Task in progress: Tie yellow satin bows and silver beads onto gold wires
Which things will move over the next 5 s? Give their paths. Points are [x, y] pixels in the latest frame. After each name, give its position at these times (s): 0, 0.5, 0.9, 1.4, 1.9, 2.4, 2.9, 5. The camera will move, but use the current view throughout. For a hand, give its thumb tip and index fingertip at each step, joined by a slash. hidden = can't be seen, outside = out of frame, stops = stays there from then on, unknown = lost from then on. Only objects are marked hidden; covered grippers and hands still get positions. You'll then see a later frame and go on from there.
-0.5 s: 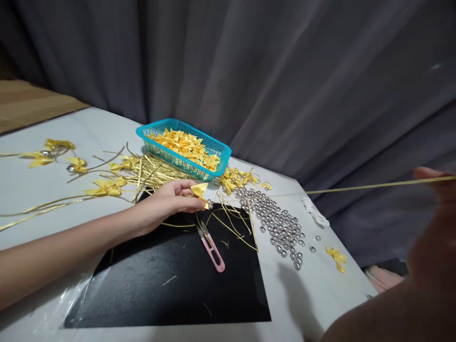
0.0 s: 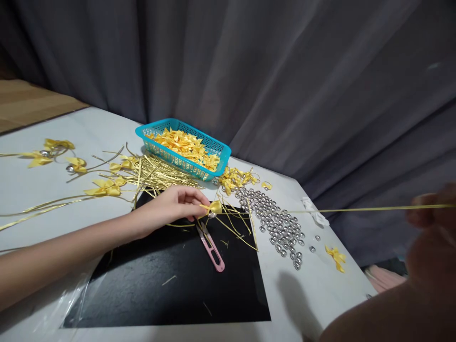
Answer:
yellow satin bow: [212, 207] [221, 199] [220, 189] [220, 191] [220, 192] [220, 191] [219, 192] [214, 178]
silver bead: [212, 215] [204, 222] [195, 231] [194, 234] [200, 227] [201, 226] [199, 234] hidden
gold wire: [321, 211] [267, 210] [234, 190] [232, 190] [233, 191] [232, 190] [231, 190] [204, 197]
left hand: [212, 214]/[209, 208] [220, 208]/[215, 201] [215, 194]/[214, 200] [213, 198]/[213, 201] [215, 199]/[213, 201] [212, 196]/[211, 199] [214, 197]/[212, 199] [183, 209]/[202, 197]

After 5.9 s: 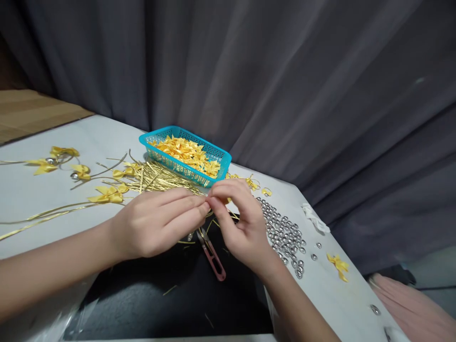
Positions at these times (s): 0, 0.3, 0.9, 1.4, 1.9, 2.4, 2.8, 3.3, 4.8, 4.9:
yellow satin bow: [221, 200] [217, 204] [212, 211] [209, 213] [207, 207] [196, 177] [198, 192] [205, 193] [213, 198] [214, 198]
silver bead: hidden hidden hidden [205, 222] [203, 215] hidden hidden hidden [220, 204] [216, 205]
gold wire: hidden hidden [208, 215] [259, 207] [254, 203] [215, 187] [220, 194] [226, 193] [221, 197] [223, 196]
left hand: [202, 216]/[204, 212] [196, 229]/[207, 225] [202, 223]/[194, 232] [199, 222]/[198, 226] [199, 210]/[195, 217] [178, 188]/[185, 191] [183, 200]/[191, 205] [179, 205]/[197, 207] [208, 200]/[201, 206] [205, 199]/[198, 204]
right hand: [212, 199]/[207, 209] [214, 204]/[208, 213] [223, 193]/[215, 203] [321, 170]/[321, 189] [307, 175]/[301, 187] [239, 200]/[240, 211] [237, 187]/[242, 202] [256, 183]/[262, 193] [220, 190]/[224, 197] [226, 191]/[229, 194]

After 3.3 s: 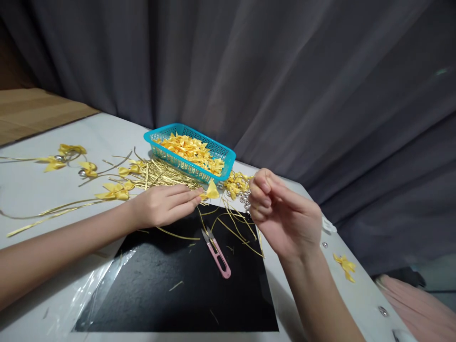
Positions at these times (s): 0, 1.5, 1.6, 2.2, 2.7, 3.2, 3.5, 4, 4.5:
yellow satin bow: [210, 191] [219, 196] [220, 196] [216, 201] [218, 193] [221, 202] [218, 200] [213, 200] [213, 192]
silver bead: hidden [226, 203] [222, 204] [213, 207] [218, 201] [220, 210] [218, 209] [211, 206] [211, 199]
gold wire: [232, 191] [227, 195] [229, 194] [237, 194] [213, 210] [219, 218] [226, 204] [230, 196] [229, 190]
left hand: [184, 203]/[202, 205] [214, 198]/[207, 204] [211, 197]/[203, 202] [204, 202]/[197, 207] [211, 198]/[198, 200] [212, 209]/[198, 205] [206, 208]/[197, 202] [205, 204]/[193, 200] [205, 201]/[196, 198]
right hand: [264, 182]/[270, 192] [227, 189]/[230, 195] [232, 189]/[235, 192] [256, 181]/[284, 206] [218, 208]/[225, 192] [236, 194]/[240, 200] [228, 210]/[235, 200] [244, 191]/[278, 212] [237, 187]/[251, 193]

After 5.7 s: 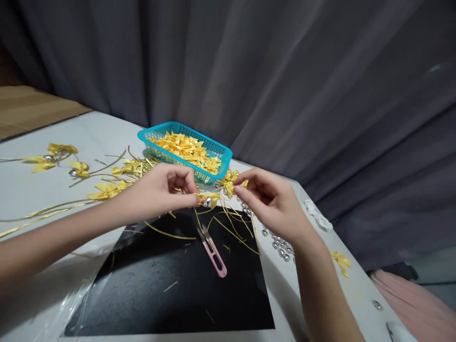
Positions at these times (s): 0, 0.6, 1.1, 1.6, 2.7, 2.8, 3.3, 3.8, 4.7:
yellow satin bow: [209, 198] [207, 195] [205, 195] [214, 203] [206, 180] [205, 180] [205, 186] [203, 186] [207, 177]
silver bead: [207, 202] [205, 202] [202, 200] [211, 208] [208, 203] [207, 202] [201, 194] [196, 188] [201, 176]
gold wire: [224, 191] [218, 190] [219, 196] [230, 196] [206, 195] [210, 194] [227, 192] [236, 192] [206, 212]
left hand: [200, 201]/[190, 200] [200, 199]/[189, 197] [198, 199]/[188, 198] [199, 206]/[191, 215] [196, 186]/[187, 191] [197, 187]/[186, 191] [195, 189]/[186, 191] [195, 187]/[185, 188] [198, 181]/[184, 185]
right hand: [232, 188]/[234, 191] [227, 185]/[228, 193] [228, 196]/[259, 211] [251, 186]/[277, 201] [203, 201]/[217, 215] [211, 194]/[220, 207] [237, 200]/[252, 216] [265, 199]/[273, 215] [215, 238]/[210, 253]

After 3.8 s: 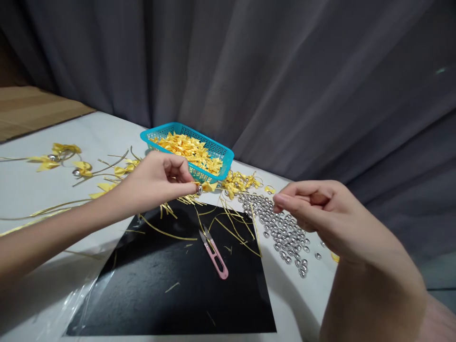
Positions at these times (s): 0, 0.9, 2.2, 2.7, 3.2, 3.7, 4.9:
yellow satin bow: [206, 187] [209, 178] [210, 191] [215, 189] [219, 189] [218, 191] [205, 203]
silver bead: [199, 189] [204, 178] hidden [214, 197] [214, 198] [213, 189] [216, 199]
gold wire: [239, 194] [208, 213] [214, 219] [214, 217] [217, 225] [223, 211] hidden
left hand: [198, 188]/[188, 188] [200, 182]/[187, 186] [217, 204]/[219, 193] [213, 189]/[216, 199] [216, 189]/[190, 212] [215, 187]/[202, 209] [214, 212]/[213, 225]
right hand: [269, 201]/[276, 217] [217, 239]/[212, 254] [209, 194]/[217, 212] [206, 221]/[228, 217] [203, 219]/[216, 222] [227, 235]/[255, 243] [221, 208]/[206, 192]

